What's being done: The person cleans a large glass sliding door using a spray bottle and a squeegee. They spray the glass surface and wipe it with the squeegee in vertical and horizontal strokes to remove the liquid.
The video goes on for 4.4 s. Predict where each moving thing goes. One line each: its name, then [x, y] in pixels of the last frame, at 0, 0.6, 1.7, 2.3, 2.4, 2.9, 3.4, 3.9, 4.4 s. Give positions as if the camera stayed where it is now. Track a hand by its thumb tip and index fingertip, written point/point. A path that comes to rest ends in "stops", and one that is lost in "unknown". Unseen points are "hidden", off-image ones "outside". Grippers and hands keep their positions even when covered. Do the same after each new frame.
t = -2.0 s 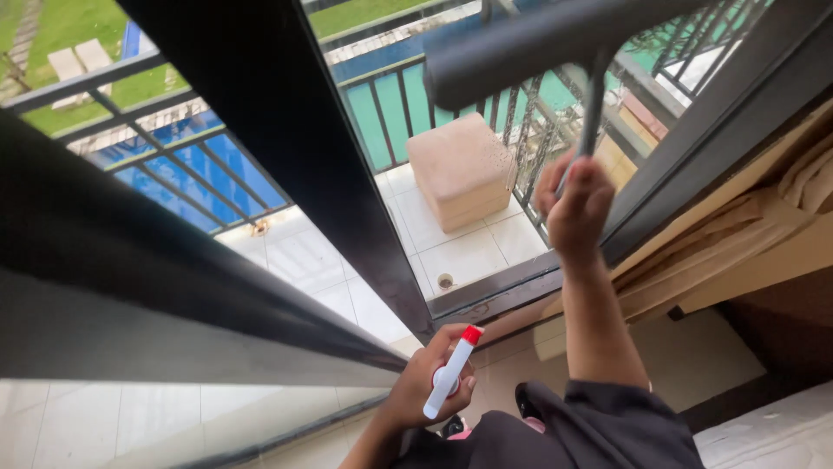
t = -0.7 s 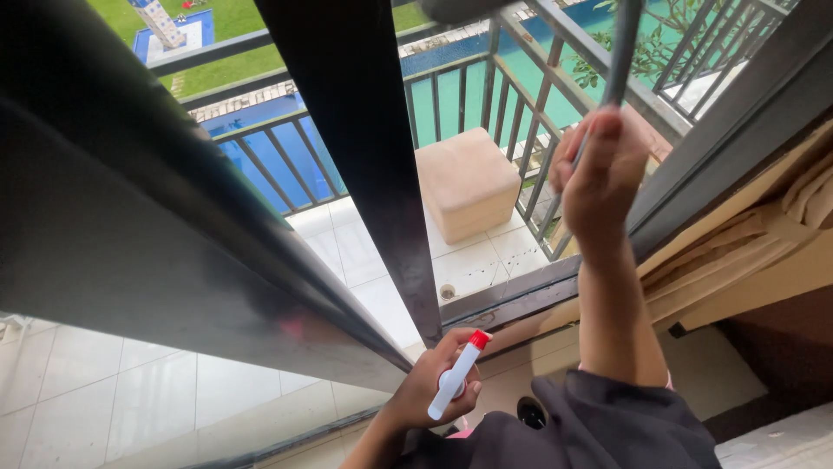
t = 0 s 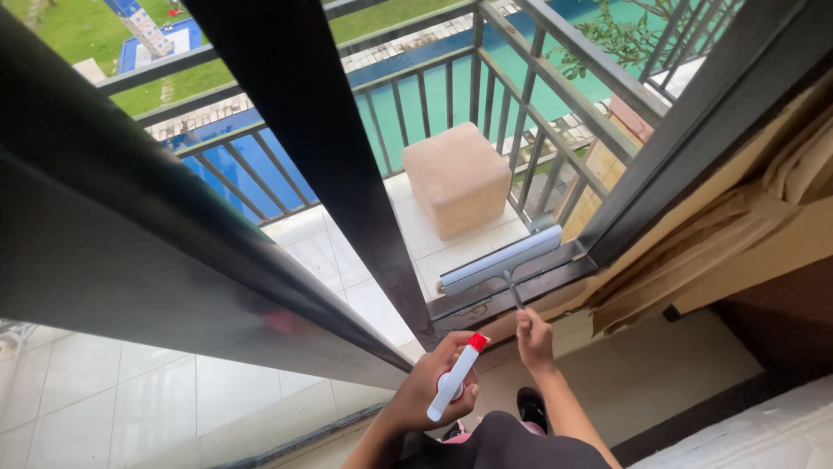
gray squeegee: [506, 271] [662, 34] [600, 184] [670, 26] [641, 73] [565, 245] [614, 160] outside [590, 125]
white spray bottle with red nozzle: [453, 383] [440, 389] [454, 375] [472, 351] [481, 348] [530, 335] [552, 342] [557, 355] [561, 364]
left hand: [474, 388]/[487, 343] [467, 393]/[478, 350] [478, 382]/[492, 340] [503, 356]/[506, 314] [510, 353]/[517, 314] [559, 342]/[563, 301] [575, 345]/[580, 300] [585, 351]/[582, 306] [587, 358]/[579, 311]
right hand: [523, 316]/[522, 331] [650, 123]/[616, 147] [609, 236]/[590, 262] [677, 112]/[631, 157] [649, 145]/[612, 183] [580, 274]/[566, 296] [625, 219]/[611, 240] outside/[692, 19] [602, 195]/[581, 222]

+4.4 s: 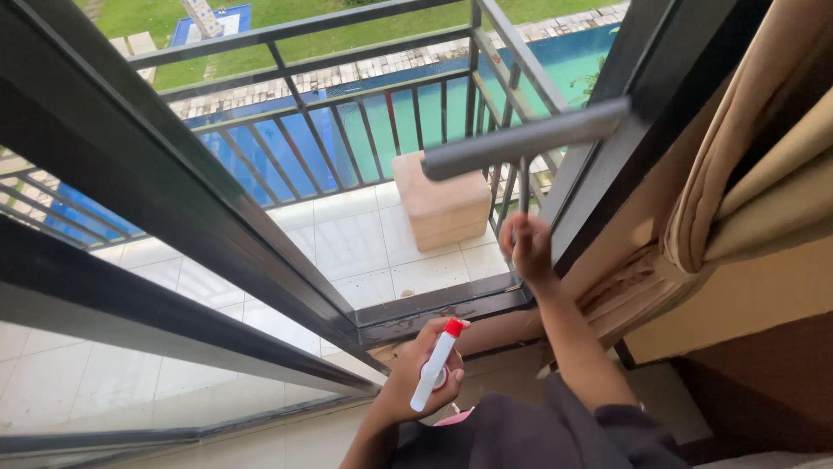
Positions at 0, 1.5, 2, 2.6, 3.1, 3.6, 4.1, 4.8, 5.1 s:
gray squeegee: [526, 156] [521, 214] [562, 228] [628, 205] [544, 70] [525, 138] [482, 290] [599, 108] [542, 257]
white spray bottle with red nozzle: [433, 371] [373, 358] [380, 358] [382, 369] [389, 384] [384, 387] [391, 386] [377, 388] [382, 388]
left hand: [460, 372]/[464, 327] [404, 356]/[404, 310] [410, 352]/[409, 317] [408, 368]/[411, 335] [413, 391]/[426, 345] [407, 391]/[422, 348] [414, 394]/[429, 351] [401, 396]/[418, 352] [403, 398]/[423, 356]
right hand: [522, 224]/[508, 248] [518, 261]/[507, 289] [549, 280]/[530, 299] [573, 284]/[564, 278] [543, 113]/[513, 100] [506, 227]/[489, 245] [491, 337]/[490, 357] [591, 199]/[564, 226] [541, 303]/[525, 327]

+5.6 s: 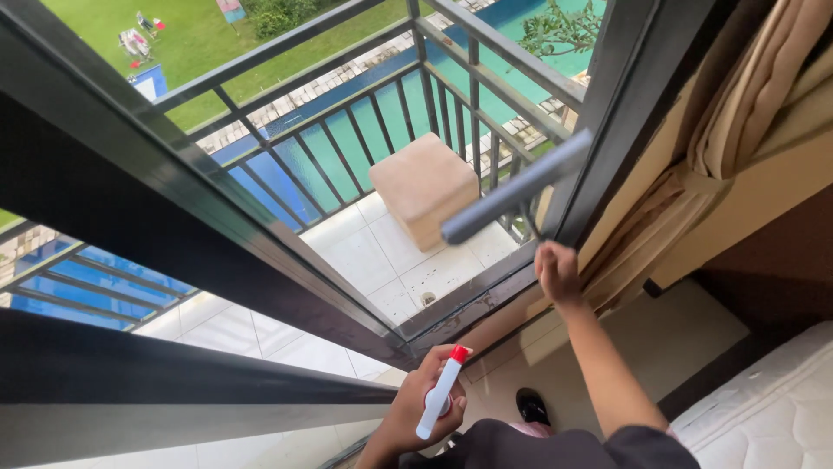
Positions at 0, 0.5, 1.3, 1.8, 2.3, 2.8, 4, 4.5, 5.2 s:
gray squeegee: [525, 202] [537, 162] [525, 251] [512, 276] [517, 268] [468, 233] [496, 243] [471, 245] [493, 285]
white spray bottle with red nozzle: [439, 397] [447, 391] [514, 370] [522, 380] [507, 385] [455, 405] [452, 408] [448, 414] [462, 407]
left hand: [461, 400]/[468, 354] [474, 391]/[478, 349] [536, 365]/[525, 323] [543, 375]/[526, 332] [527, 380]/[511, 338] [475, 401]/[467, 360] [471, 408]/[467, 360] [467, 414]/[464, 368] [480, 409]/[480, 367]
right hand: [548, 250]/[542, 275] [552, 209]/[544, 236] [544, 276]/[543, 295] [531, 301]/[546, 320] [543, 299]/[541, 322] [491, 268]/[488, 287] [515, 280]/[509, 303] [488, 279]/[490, 298] [512, 312]/[521, 333]

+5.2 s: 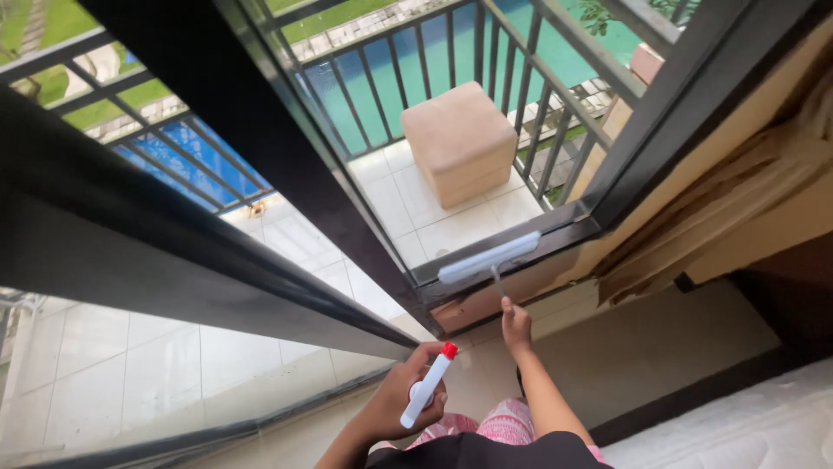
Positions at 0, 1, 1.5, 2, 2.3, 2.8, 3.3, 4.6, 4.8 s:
gray squeegee: [493, 267] [521, 264] [532, 260] [507, 172] [489, 223] [503, 273] [516, 166] [507, 273] [523, 280]
white spray bottle with red nozzle: [424, 392] [437, 391] [451, 379] [441, 382] [426, 380] [409, 386] [422, 382] [476, 336] [481, 332]
left hand: [442, 398]/[452, 355] [458, 394]/[467, 351] [471, 382]/[476, 336] [464, 381]/[468, 335] [445, 382]/[449, 334] [429, 387]/[435, 340] [445, 381]/[448, 335] [504, 334]/[489, 282] [511, 327]/[491, 286]
right hand: [507, 298]/[512, 321] [535, 290]/[543, 313] [547, 294]/[544, 321] [524, 230]/[512, 256] [501, 264]/[496, 280] [517, 307]/[520, 329] [538, 223]/[533, 252] [530, 300]/[542, 331] [548, 310]/[553, 344]

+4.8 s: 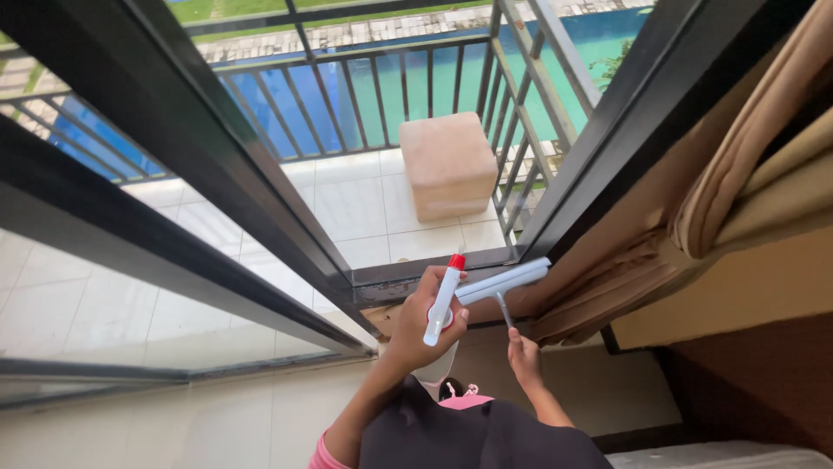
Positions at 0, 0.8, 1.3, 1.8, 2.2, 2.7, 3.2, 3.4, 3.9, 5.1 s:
gray squeegee: [498, 293] [555, 253] [551, 5] [495, 142] [464, 263] [522, 92] [495, 215] [488, 245] [489, 206] [476, 272]
white spray bottle with red nozzle: [440, 315] [428, 363] [385, 372] [365, 358] [361, 357] [360, 361] [373, 367] [377, 369] [377, 386] [399, 386]
left hand: [467, 317]/[461, 277] [448, 362]/[453, 316] [405, 375]/[418, 333] [383, 364]/[399, 325] [383, 363]/[403, 326] [381, 369]/[401, 329] [393, 374]/[412, 336] [396, 375]/[415, 335] [398, 391]/[412, 349] [419, 390]/[426, 345]
right hand: [514, 327]/[510, 360] [558, 306]/[542, 326] [529, 134]/[510, 156] [477, 216]/[469, 235] [467, 310]/[467, 324] [512, 185]/[497, 210] [492, 260]/[483, 278] [491, 285]/[482, 306] [493, 260]/[487, 280] [480, 302]/[481, 323]

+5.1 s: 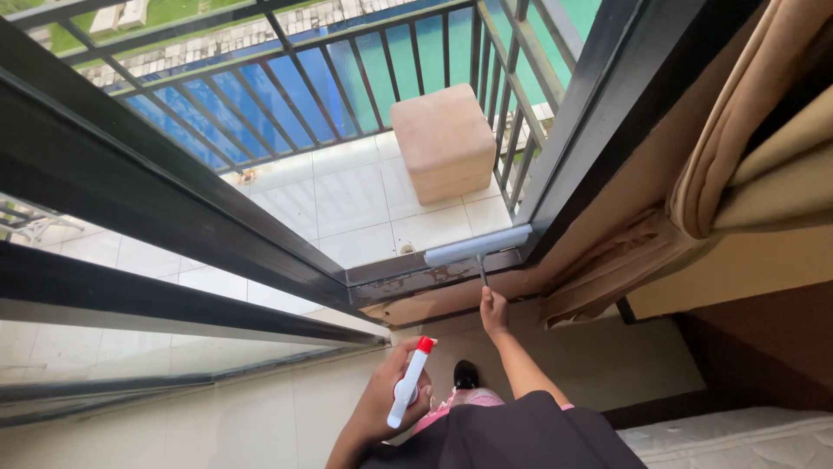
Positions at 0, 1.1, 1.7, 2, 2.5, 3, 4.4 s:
gray squeegee: [479, 257] [413, 130] [438, 214] [450, 244] [471, 258] [492, 194] [448, 278]
white spray bottle with red nozzle: [406, 390] [402, 390] [370, 378] [358, 379] [332, 387] [344, 389] [339, 383]
left hand: [427, 392]/[430, 345] [419, 392]/[422, 347] [385, 383]/[396, 341] [375, 386]/[387, 343] [348, 392]/[363, 351] [360, 400]/[374, 351] [354, 386]/[359, 341]
right hand: [486, 287]/[490, 308] [424, 208]/[420, 231] [440, 254]/[438, 270] [454, 277]/[454, 293] [478, 289]/[485, 310] [485, 251]/[476, 269] [460, 305]/[468, 327]

